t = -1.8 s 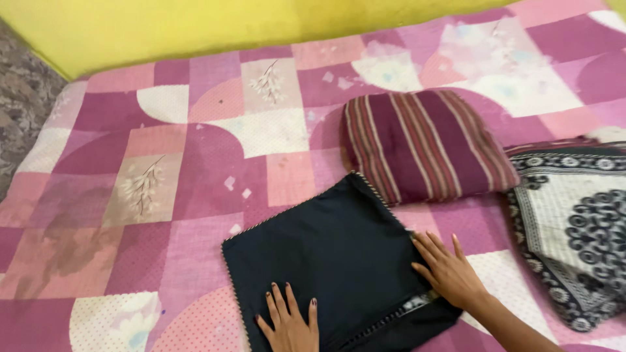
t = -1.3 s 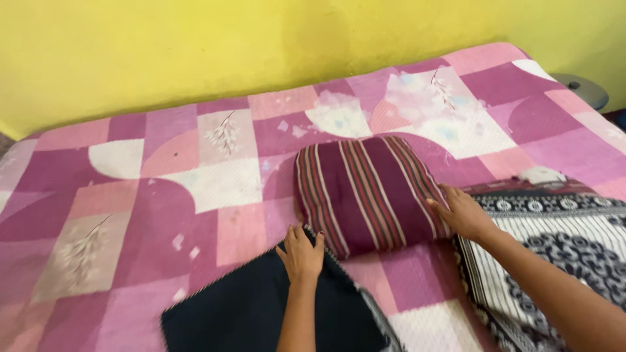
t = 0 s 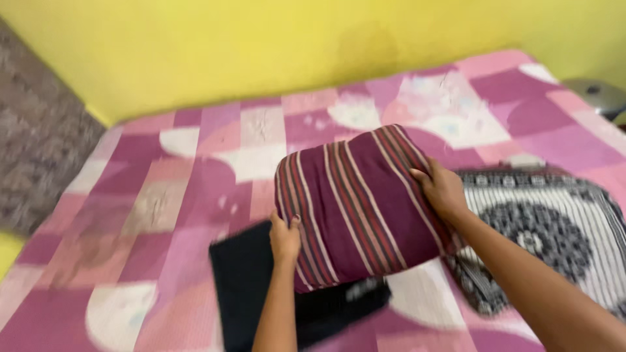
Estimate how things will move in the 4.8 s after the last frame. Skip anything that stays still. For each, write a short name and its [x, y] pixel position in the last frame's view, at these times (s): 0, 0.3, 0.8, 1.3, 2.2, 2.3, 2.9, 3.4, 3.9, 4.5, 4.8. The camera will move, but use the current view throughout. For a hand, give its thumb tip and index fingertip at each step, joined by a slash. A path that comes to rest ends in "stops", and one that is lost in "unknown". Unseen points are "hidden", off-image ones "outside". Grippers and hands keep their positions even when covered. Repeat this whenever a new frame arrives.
maroon striped cushion: [360, 207] [335, 303] [324, 342] stops
left hand: [296, 216]/[277, 209] [267, 313]/[246, 308] outside/[241, 342] outside [324, 304]/[316, 284] [311, 309]/[302, 285] [301, 290]/[290, 270] [311, 298]/[295, 279] [296, 324]/[269, 305] outside/[284, 338] outside
right hand: [414, 167]/[427, 157] [382, 254]/[391, 243] [399, 305]/[402, 282] [405, 336]/[409, 299] [321, 301]/[316, 281] [334, 292]/[331, 269] [324, 286]/[324, 263] [320, 302]/[319, 275] [349, 301]/[358, 280] [366, 333]/[373, 308] outside/[374, 332]

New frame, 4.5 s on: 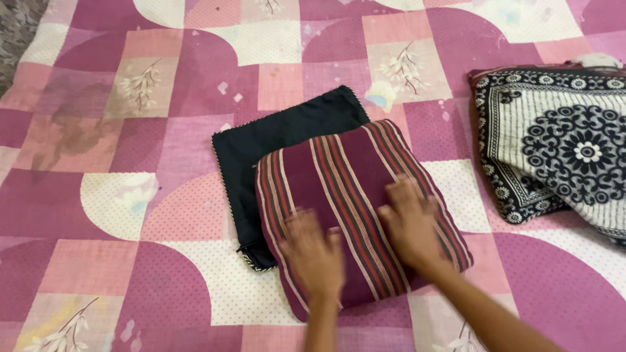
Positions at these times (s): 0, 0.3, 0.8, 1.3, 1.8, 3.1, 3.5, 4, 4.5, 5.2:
left hand: [335, 234]/[306, 215] [337, 252]/[322, 229] [377, 236]/[365, 213] [307, 236]/[282, 218] [281, 233]/[256, 218] [306, 191]/[290, 172] [323, 178]/[300, 158] [267, 205]/[236, 196] [321, 203]/[306, 183] [329, 222]/[313, 201]
right hand: [388, 212]/[393, 191] [395, 239]/[396, 211] [386, 245]/[393, 218] [431, 208]/[453, 189] [431, 201]/[441, 181] [379, 173]/[376, 151] [348, 174]/[346, 149] [424, 155]/[437, 139] [376, 182]/[372, 160] [399, 201]/[398, 177]

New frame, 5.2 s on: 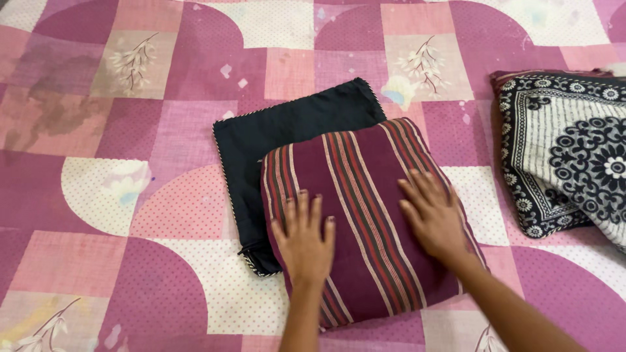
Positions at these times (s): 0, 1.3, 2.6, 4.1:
left hand: [329, 220]/[314, 196] [359, 253]/[344, 225] [362, 218]/[344, 189] [333, 173]/[325, 151]
right hand: [403, 204]/[404, 178] [385, 255]/[389, 224] [370, 223]/[369, 191] [360, 165]/[359, 143]

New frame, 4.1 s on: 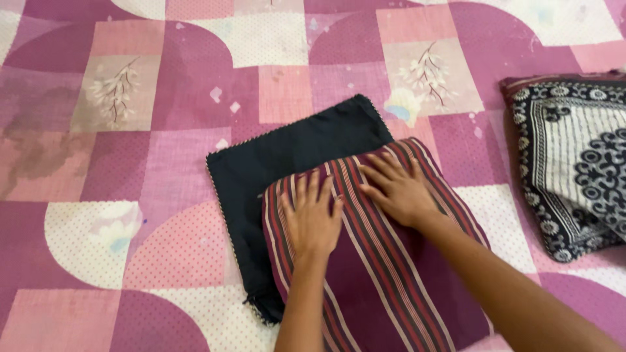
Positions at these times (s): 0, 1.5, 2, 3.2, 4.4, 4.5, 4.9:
maroon striped cushion: [377, 250] [382, 196] [378, 149] [425, 316] stops
left hand: [338, 200]/[326, 176] [272, 171]/[251, 182] [207, 186]/[242, 171] [368, 315]/[339, 284] [381, 274]/[345, 248] [390, 269]/[355, 242] [388, 286]/[356, 254]
right hand: [366, 188]/[363, 163] [458, 149]/[462, 123] [491, 110]/[470, 101] [500, 289]/[508, 247] [430, 291]/[432, 239] [420, 304]/[419, 251] [441, 303]/[429, 258]

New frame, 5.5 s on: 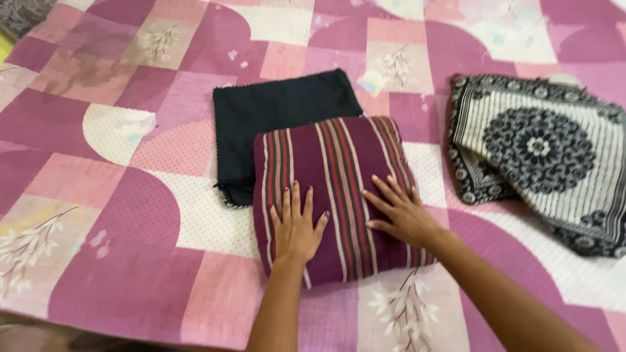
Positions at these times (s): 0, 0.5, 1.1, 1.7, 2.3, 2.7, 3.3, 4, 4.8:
maroon striped cushion: [338, 199] [338, 199] [338, 199] [338, 199] [338, 199] [338, 199] [338, 199] [338, 199] [323, 194]
left hand: [325, 216]/[307, 188] [319, 211]/[300, 184] [320, 215]/[307, 187] [321, 207]/[303, 180] [336, 221]/[315, 194] [318, 219]/[300, 192] [291, 214]/[272, 192] [285, 178]/[268, 160] [288, 166]/[267, 153]
right hand: [367, 226]/[363, 191] [352, 220]/[355, 181] [350, 223]/[349, 193] [324, 227]/[323, 196] [353, 219]/[356, 185] [379, 223]/[383, 192] [386, 207]/[394, 178] [375, 157]/[390, 137] [367, 162]/[380, 144]

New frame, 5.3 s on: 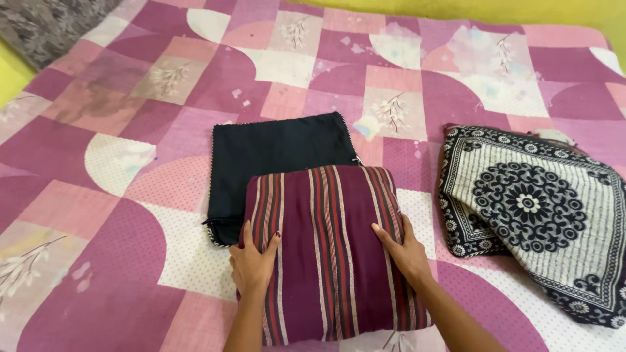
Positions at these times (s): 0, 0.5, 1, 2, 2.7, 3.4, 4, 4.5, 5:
maroon striped cushion: [331, 254] [335, 282] [335, 281] [313, 265] [311, 261] [307, 243] [315, 249] [316, 246] [303, 228]
black cushion cover: [282, 156] [282, 156] [282, 156] [272, 158] [269, 158] [276, 163] [283, 159] [289, 159] [277, 144]
left hand: [279, 235]/[245, 222] [279, 259]/[247, 240] [237, 233]/[242, 218] [244, 184]/[237, 186] [297, 166]/[296, 160] [339, 174]/[338, 171] [229, 220]/[221, 207] [228, 250]/[221, 231] [235, 202]/[236, 191]
right hand: [375, 229]/[403, 216] [382, 255]/[413, 236] [398, 267]/[424, 252] [363, 242]/[389, 226] [358, 247]/[383, 235] [349, 225]/[365, 210] [372, 225]/[389, 221] [378, 221]/[387, 217] [359, 189]/[358, 170]

